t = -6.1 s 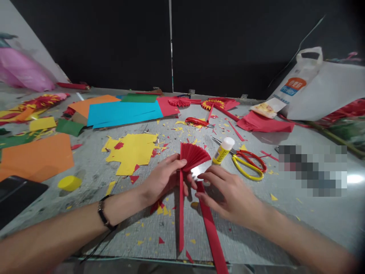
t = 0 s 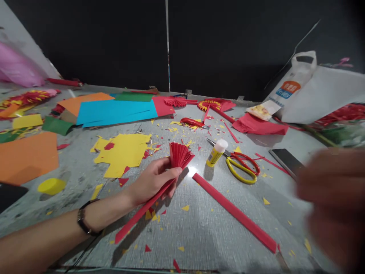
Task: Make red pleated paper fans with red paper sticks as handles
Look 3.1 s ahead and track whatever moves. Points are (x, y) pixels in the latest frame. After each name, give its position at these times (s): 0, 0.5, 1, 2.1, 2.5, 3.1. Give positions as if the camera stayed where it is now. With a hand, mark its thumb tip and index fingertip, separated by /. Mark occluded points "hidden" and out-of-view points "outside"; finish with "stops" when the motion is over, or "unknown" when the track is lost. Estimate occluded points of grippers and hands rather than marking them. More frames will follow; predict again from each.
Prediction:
red pleated paper fan with stick handle: (179, 158) (178, 162) (182, 176) (186, 182) stops
flat red paper stick: (233, 211) (232, 227) (225, 220) (230, 222) stops
left hand: (184, 169)/(179, 175) (185, 174)/(180, 177) (187, 191)/(191, 171) (185, 198)/(196, 177) stops

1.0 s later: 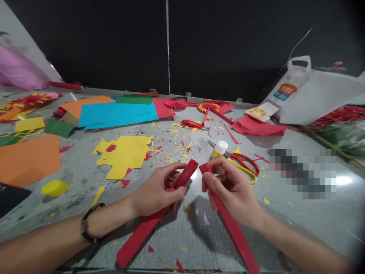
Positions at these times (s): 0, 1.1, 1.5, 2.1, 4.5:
red pleated paper fan with stick handle: (184, 177) (188, 182) (188, 182) (189, 182) (183, 184)
flat red paper stick: (227, 218) (232, 220) (231, 219) (233, 221) (255, 242)
left hand: (190, 190)/(193, 171) (187, 198)/(198, 177) (187, 198)/(197, 178) (187, 198)/(198, 175) (179, 165)/(191, 168)
right hand: (204, 172)/(204, 178) (202, 181)/(209, 175) (203, 181)/(211, 176) (203, 179)/(210, 175) (208, 218)/(217, 238)

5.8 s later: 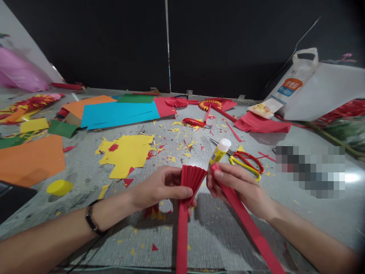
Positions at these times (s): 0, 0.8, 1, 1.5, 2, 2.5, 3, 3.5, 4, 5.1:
red pleated paper fan with stick handle: (191, 181) (188, 172) (188, 172) (191, 181) (182, 176) (184, 177) (185, 175) stops
flat red paper stick: (247, 220) (240, 199) (240, 201) (204, 171) (212, 187) (203, 185) (212, 172) (212, 171) (211, 171) (209, 176)
left hand: (197, 194)/(204, 190) (194, 181)/(197, 180) (194, 183)/(198, 177) (199, 191)/(196, 177) (195, 192)/(191, 179) (194, 192)/(195, 181) (193, 182)/(199, 179) (193, 181)/(202, 176) (194, 189)/(203, 177) (190, 181)/(198, 170)
right hand: (212, 171)/(210, 189) (211, 165)/(204, 171) (206, 171)/(200, 164) (198, 175)/(190, 168) (189, 178)/(178, 172) (193, 185)/(178, 174) (199, 182)/(181, 168) (200, 180)/(183, 167) (199, 180)/(183, 169) (198, 179)/(198, 172)

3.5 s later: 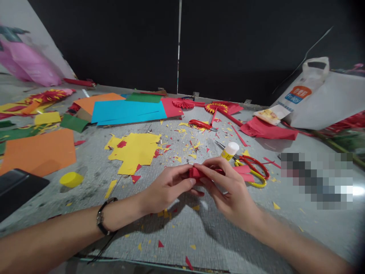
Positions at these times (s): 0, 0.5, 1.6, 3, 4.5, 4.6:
red pleated paper fan with stick handle: (195, 174) (194, 175) (195, 175) (193, 173) (195, 183) (193, 182)
flat red paper stick: (220, 172) (219, 172) (217, 177) (214, 179) (209, 185) (207, 184)
left hand: (202, 181)/(211, 177) (204, 188)/(212, 177) (198, 181)/(206, 170) (196, 169)/(196, 165) (201, 191)/(204, 188) (201, 190)/(203, 185)
right hand: (207, 181)/(192, 167) (206, 181)/(192, 168) (206, 180)/(205, 173) (205, 181)/(201, 172) (205, 188)/(197, 178) (210, 188)/(198, 181)

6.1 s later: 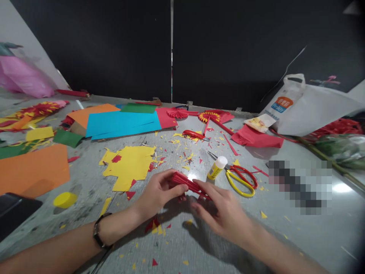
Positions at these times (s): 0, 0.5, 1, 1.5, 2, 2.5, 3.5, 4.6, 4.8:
red pleated paper fan with stick handle: (182, 181) (188, 177) (192, 177) (191, 175) (196, 173) (196, 173) (182, 177) stops
flat red paper stick: (200, 191) (183, 202) (185, 207) (185, 203) (188, 203) (187, 203) (189, 215) (190, 215) (194, 218)
left hand: (191, 187)/(187, 183) (187, 184)/(186, 179) (191, 193)/(190, 184) (191, 201)/(192, 196) (190, 199)/(188, 198) (190, 200)/(186, 199) (186, 180)/(186, 179) (186, 185)/(186, 180) (186, 185)/(185, 182)
right hand: (195, 204)/(190, 184) (188, 214)/(183, 183) (190, 197)/(190, 179) (188, 197)/(190, 177) (192, 190)/(194, 182) (193, 190)/(196, 184) (187, 203)/(182, 187) (188, 204)/(181, 189) (191, 204)/(181, 192)

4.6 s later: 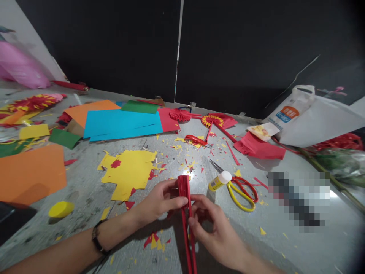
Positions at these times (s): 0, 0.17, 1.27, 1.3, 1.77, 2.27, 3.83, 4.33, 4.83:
red pleated paper fan with stick handle: (184, 190) (183, 191) (184, 190) (185, 191) (184, 196) (186, 201) (186, 212) (186, 215) (186, 209)
flat red paper stick: (192, 232) (196, 235) (216, 212) (217, 213) (211, 213) (221, 220) hidden hidden hidden
left hand: (189, 201)/(188, 193) (189, 201)/(187, 195) (188, 201)/(187, 198) (188, 201)/(187, 199) (191, 209)/(189, 207) (183, 215)/(184, 212) (184, 219)/(181, 230) (185, 220)/(182, 228) (183, 213)/(185, 220)
right hand: (190, 220)/(183, 202) (193, 220)/(183, 204) (215, 220)/(209, 226) (217, 221)/(211, 227) (205, 215)/(203, 220) (226, 229)/(221, 233) unknown

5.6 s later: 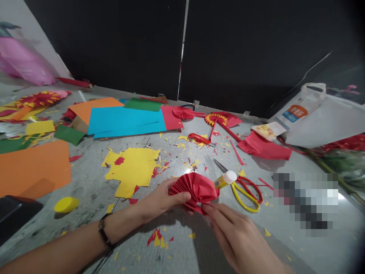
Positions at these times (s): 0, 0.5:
flat red paper stick: (208, 212) (214, 222)
left hand: (195, 197)/(198, 194) (197, 211)/(200, 196)
right hand: (216, 219)/(200, 212) (206, 209)/(198, 209)

